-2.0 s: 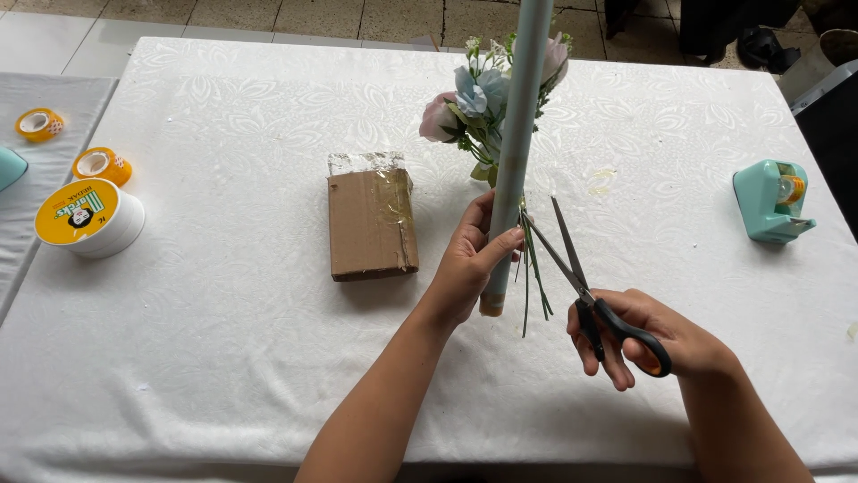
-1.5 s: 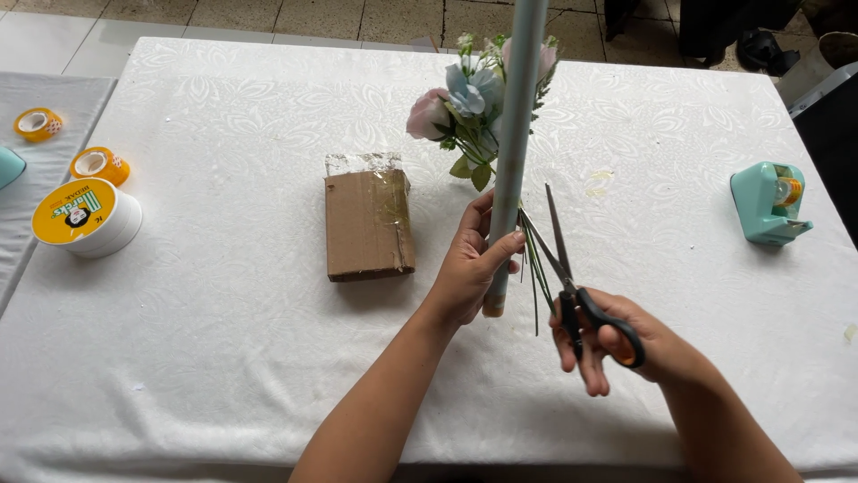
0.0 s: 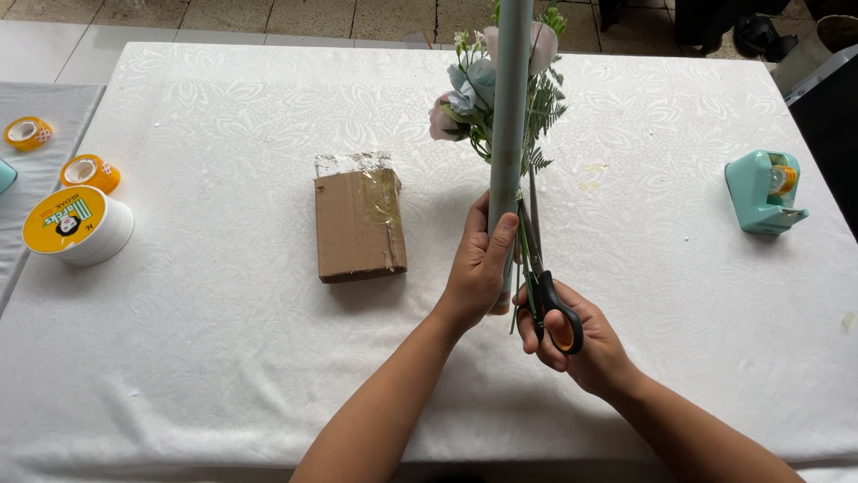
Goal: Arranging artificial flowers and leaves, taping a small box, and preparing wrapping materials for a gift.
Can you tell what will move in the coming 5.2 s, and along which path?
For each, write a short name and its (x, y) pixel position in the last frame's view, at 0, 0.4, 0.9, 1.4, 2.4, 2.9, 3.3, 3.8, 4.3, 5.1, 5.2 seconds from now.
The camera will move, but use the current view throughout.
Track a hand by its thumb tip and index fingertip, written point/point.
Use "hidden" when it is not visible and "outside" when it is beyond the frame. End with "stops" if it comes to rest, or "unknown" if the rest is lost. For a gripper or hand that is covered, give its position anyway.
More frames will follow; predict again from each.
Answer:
mint green wrapping paper roll: (508, 145) (513, 140) (517, 146) (475, 178) (547, 175) (542, 188) (541, 184) (537, 192) (496, 190) (531, 193) (541, 190)
artificial flower bouquet: (485, 121) (492, 115) (494, 140) (497, 146) (574, 164) (620, 174) (637, 171) (687, 175) (711, 124) (687, 165) (687, 165)
black and orange scissors: (538, 275) (542, 275) (567, 274) (675, 246) (703, 289) stops
artificial fern leaf: (544, 114) (547, 118) (541, 146) (527, 151) (601, 186) (644, 206) (649, 215) (630, 182) (747, 105) (687, 131) (687, 131)
left hand: (509, 218)/(510, 194) (506, 218)/(510, 189) (498, 213)/(513, 194) (502, 217)/(510, 205) (548, 255)/(539, 242) (547, 281)/(545, 272) (555, 264)/(548, 267) (549, 257)/(543, 260) (532, 246)/(526, 237) (561, 264)/(535, 240) (561, 260)/(535, 232)
right hand: (553, 314)/(516, 303) (556, 313)/(523, 308) (574, 322)/(541, 295) (713, 288)/(685, 231) (558, 221)/(551, 225) (580, 244)/(568, 249) (567, 234)/(565, 237) (618, 229)/(602, 231) (707, 191)/(733, 191) (557, 241)/(546, 243) (563, 237)/(553, 240)

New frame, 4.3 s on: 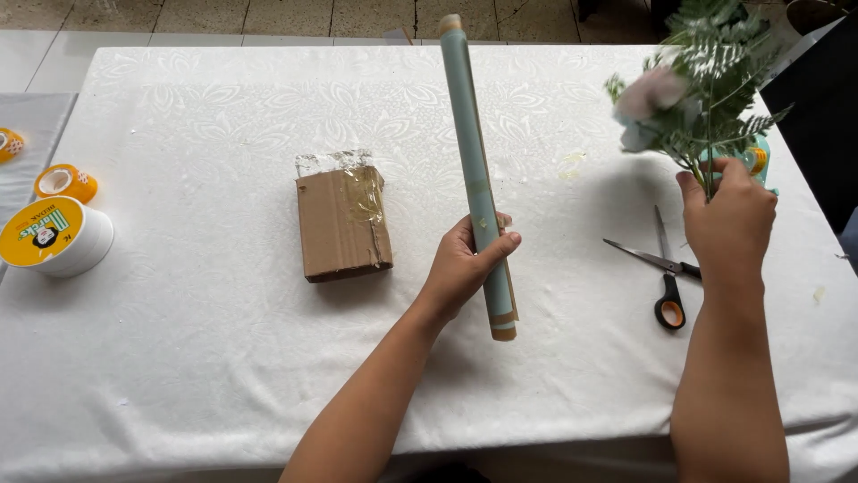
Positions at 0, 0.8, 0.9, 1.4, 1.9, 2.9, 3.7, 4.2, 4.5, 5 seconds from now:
mint green wrapping paper roll: (477, 181) (512, 182) (521, 178) (534, 169) (537, 168) (633, 232) (526, 178) (546, 177) (542, 175) (489, 179)
artificial flower bouquet: (684, 107) (661, 146) stops
artificial fern leaf: (717, 87) (656, 116) stops
left hand: (516, 234)/(510, 226) (544, 250)/(519, 229) (544, 246)/(518, 221) (504, 220)/(524, 218) (531, 246)/(525, 234) (527, 369)/(552, 355) (501, 222)/(531, 233) (543, 254)/(518, 229) (528, 241)/(522, 223) (483, 233)/(499, 217)
right hand: (684, 173)/(708, 172) (539, 228)/(529, 231) (546, 224)/(536, 228) (559, 220)/(550, 225) (575, 228)/(567, 232) (701, 231)/(683, 199) (768, 205)/(805, 194) (527, 238)/(540, 198) (552, 228)/(542, 222) (689, 312)/(672, 252)

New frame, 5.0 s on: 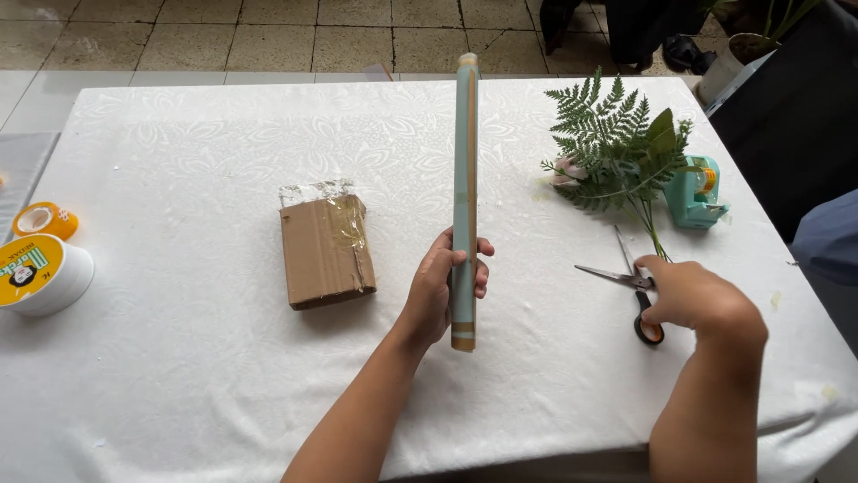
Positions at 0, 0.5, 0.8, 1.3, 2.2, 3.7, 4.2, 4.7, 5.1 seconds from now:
mint green wrapping paper roll: (465, 204) (472, 205) (473, 205) (451, 196) (417, 182) (446, 168) (448, 174) (447, 176) (497, 202)
black and orange scissors: (635, 282) (562, 259) (572, 269) (566, 271) (487, 275) (477, 253) (480, 250) (480, 250) (560, 192)
left hand: (462, 255)/(476, 239) (477, 260)/(480, 237) (482, 250)/(482, 238) (443, 233)/(460, 224) (429, 223)/(438, 206) (464, 236)/(466, 220) (467, 237)/(467, 225) (464, 233)/(465, 221) (484, 248)/(490, 237)
right hand: (659, 322)/(640, 267) (623, 281)/(551, 244) (599, 297)/(576, 262) (585, 305)/(584, 290) (512, 321)/(501, 281) (486, 305)/(498, 258) (490, 295)/(495, 253) (493, 294)/(494, 252) (551, 242)/(570, 205)

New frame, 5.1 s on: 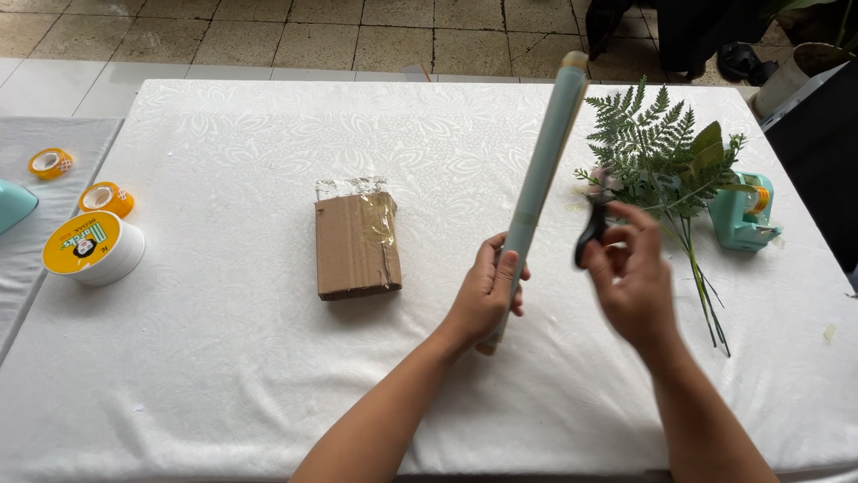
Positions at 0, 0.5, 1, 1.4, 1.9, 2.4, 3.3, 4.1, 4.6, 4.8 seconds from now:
mint green wrapping paper roll: (530, 208) (532, 221) (546, 229) (544, 236) (548, 223) (561, 226) (546, 264) (517, 258) (538, 272) (526, 269)
black and orange scissors: (598, 201) (611, 243) stops
left hand: (513, 253)/(520, 242) (544, 270)/(528, 252) (544, 273)/(531, 255) (514, 268)/(517, 248) (536, 270)/(519, 248) (521, 267)/(489, 240) (506, 269)/(478, 247) (467, 248)/(449, 238) (509, 281)/(475, 221) (458, 271)/(455, 224)
right hand: (583, 252)/(606, 215) (561, 262)/(565, 235) (561, 255)/(554, 248) (566, 251)/(556, 246) (570, 243)/(567, 228) (612, 227)/(608, 215) (578, 252)/(572, 246) (569, 253)/(553, 238) (579, 250)/(567, 237) (578, 249)/(562, 233)

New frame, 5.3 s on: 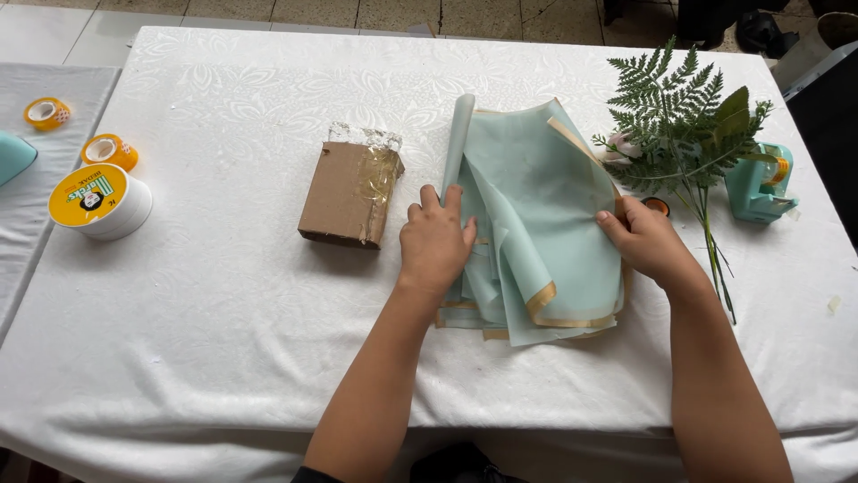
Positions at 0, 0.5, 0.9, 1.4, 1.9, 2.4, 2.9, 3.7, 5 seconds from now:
mint green wrapping paper roll: (534, 225) (536, 216) (548, 211) (541, 207) (552, 208) (631, 180) (750, 169) (695, 178) (695, 178)
artificial flower bouquet: (684, 152) (684, 152) (684, 152) (684, 152) (643, 113) (738, 111) outside (493, 139) (516, 151)
artificial fern leaf: (678, 122) (678, 122) (678, 122) (678, 122) (662, 79) (774, 85) outside (547, 138) (725, 118)
left hand: (470, 218)/(454, 197) (434, 196)/(441, 180) (438, 188)/(448, 176) (506, 200)/(461, 180) (559, 247)/(498, 193) (629, 226)/(591, 167) (716, 210)/(689, 170) (514, 204)/(512, 190) (531, 219)/(527, 205)
right hand: (602, 213)/(604, 223) (626, 196)/(629, 191) (637, 194)/(632, 190) (716, 198)/(731, 205) (633, 207)/(663, 170) (709, 190)/(738, 184) outside (520, 220)/(517, 198) (631, 170)/(638, 173)

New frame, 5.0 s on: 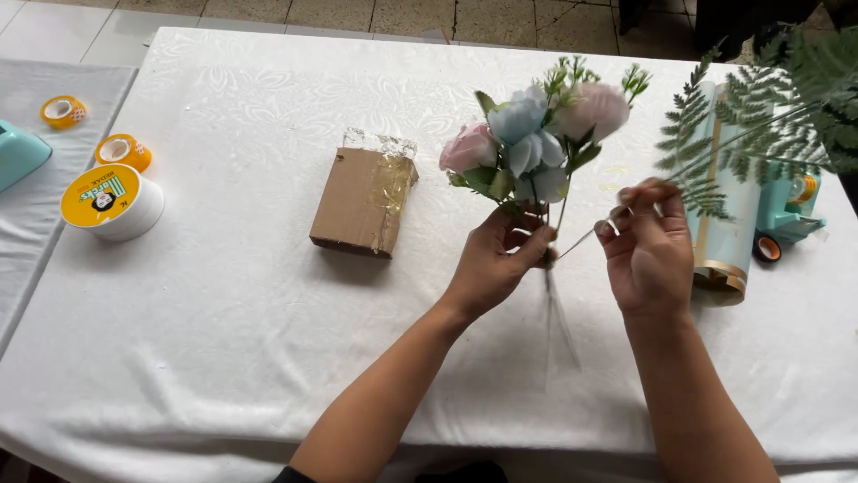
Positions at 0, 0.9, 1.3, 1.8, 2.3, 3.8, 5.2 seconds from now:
mint green wrapping paper roll: (724, 201) (724, 172) (704, 145) (687, 146) stops
artificial flower bouquet: (534, 164) (464, 159) (449, 148) (429, 154) (438, 144) (409, 135) (439, 147)
black and orange scissors: (766, 247) (766, 247) (766, 247) (736, 256) (821, 248) (561, 289) (560, 305)
artificial fern leaf: (751, 134) (570, 160) stops
left hand: (546, 233)/(541, 219) (501, 211)/(492, 194) (482, 217)/(477, 201) (474, 200)/(478, 195) (496, 201)/(494, 206) (461, 186)/(462, 192) (474, 206)/(465, 222)
right hand: (651, 186)/(659, 189) (668, 229)/(740, 201) (812, 206)/(755, 211) (726, 258)/(764, 246) (798, 267)/(802, 238) (613, 327)/(553, 321) (609, 330)/(557, 296)

